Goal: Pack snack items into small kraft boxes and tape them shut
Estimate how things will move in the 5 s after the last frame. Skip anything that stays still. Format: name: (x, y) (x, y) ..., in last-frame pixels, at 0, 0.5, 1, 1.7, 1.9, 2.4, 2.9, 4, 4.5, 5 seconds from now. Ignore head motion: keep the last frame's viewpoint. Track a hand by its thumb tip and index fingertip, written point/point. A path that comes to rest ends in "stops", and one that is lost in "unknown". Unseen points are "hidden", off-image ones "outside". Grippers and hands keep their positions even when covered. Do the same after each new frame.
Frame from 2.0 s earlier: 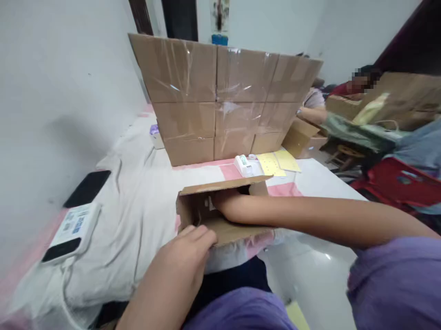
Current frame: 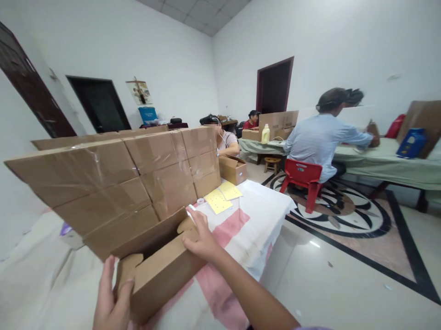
small kraft box: (158, 268) (161, 270) (163, 270) (166, 261) (155, 267) stops
left hand: (132, 269)/(113, 256) (132, 272)/(101, 261) (127, 274)/(128, 269) (162, 264)/(155, 244) (147, 271)/(141, 249) (146, 277)/(141, 251) (145, 279)/(140, 252) (145, 277)/(139, 251) stops
right hand: (185, 241)/(187, 209) (184, 240)/(183, 211) (182, 237)/(182, 227) (190, 216)/(185, 219) (204, 199)/(201, 201) (195, 212)/(196, 212) unknown

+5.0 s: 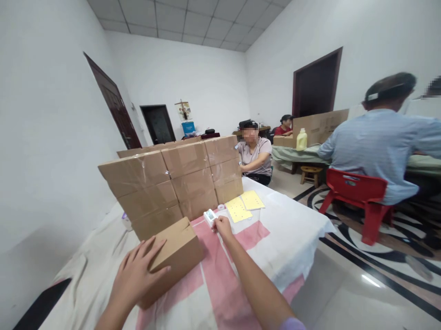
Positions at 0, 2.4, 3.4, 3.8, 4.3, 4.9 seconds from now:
right hand: (215, 222)/(216, 224) (219, 220)/(224, 216) (217, 223)/(220, 227) (219, 220)/(222, 225) (222, 217)/(222, 222) (215, 221)/(220, 223)

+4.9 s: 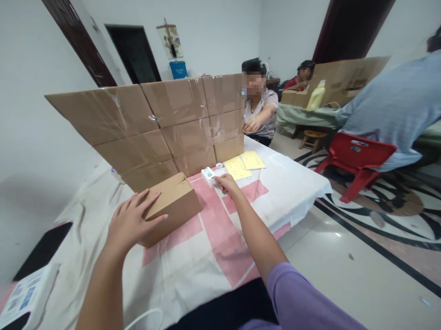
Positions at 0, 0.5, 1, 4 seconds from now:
right hand: (214, 178)/(220, 180) (214, 179)/(217, 179) (214, 181)/(216, 180) (233, 165)/(238, 171)

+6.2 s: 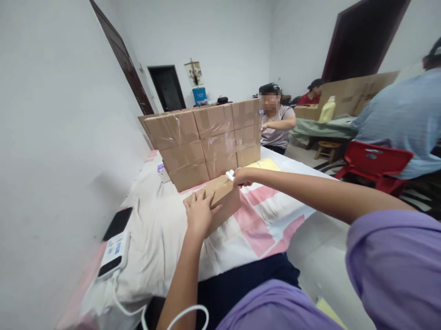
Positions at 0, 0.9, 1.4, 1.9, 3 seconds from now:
small kraft box: (219, 202) (214, 198) (212, 194) hidden (209, 190)
clear tape strip: (227, 182) (219, 182) stops
small label sticker: hidden hidden (262, 137) (249, 149) (228, 185)
left hand: (219, 204)/(213, 193) (210, 201)/(207, 190) (204, 206)/(208, 187) unknown
right hand: (235, 189)/(230, 185) (260, 187)/(247, 181) (264, 135)/(264, 133) (248, 148)/(250, 151) (230, 184)/(228, 184)

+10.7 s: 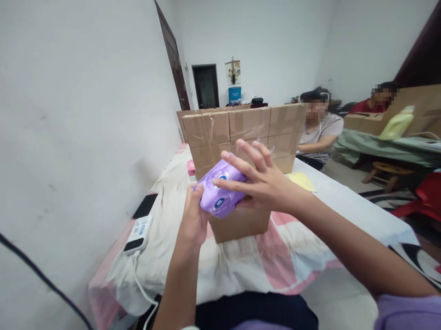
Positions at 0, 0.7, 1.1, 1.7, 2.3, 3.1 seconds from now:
small kraft box: (241, 220) (240, 218) (235, 217) stops
purple soft pack: (222, 189) (236, 188) (233, 199) (226, 211) (235, 211) hidden
left hand: (200, 181)/(208, 180) (219, 222)/(224, 223) (218, 224)/(223, 225) (219, 227)/(226, 224) (222, 225)/(225, 225) (221, 211)/(223, 205)
right hand: (235, 202)/(213, 185) (237, 197)/(222, 168) (239, 211)/(219, 186) (234, 213)/(221, 206) (278, 185)/(264, 180) (254, 201)/(251, 199)

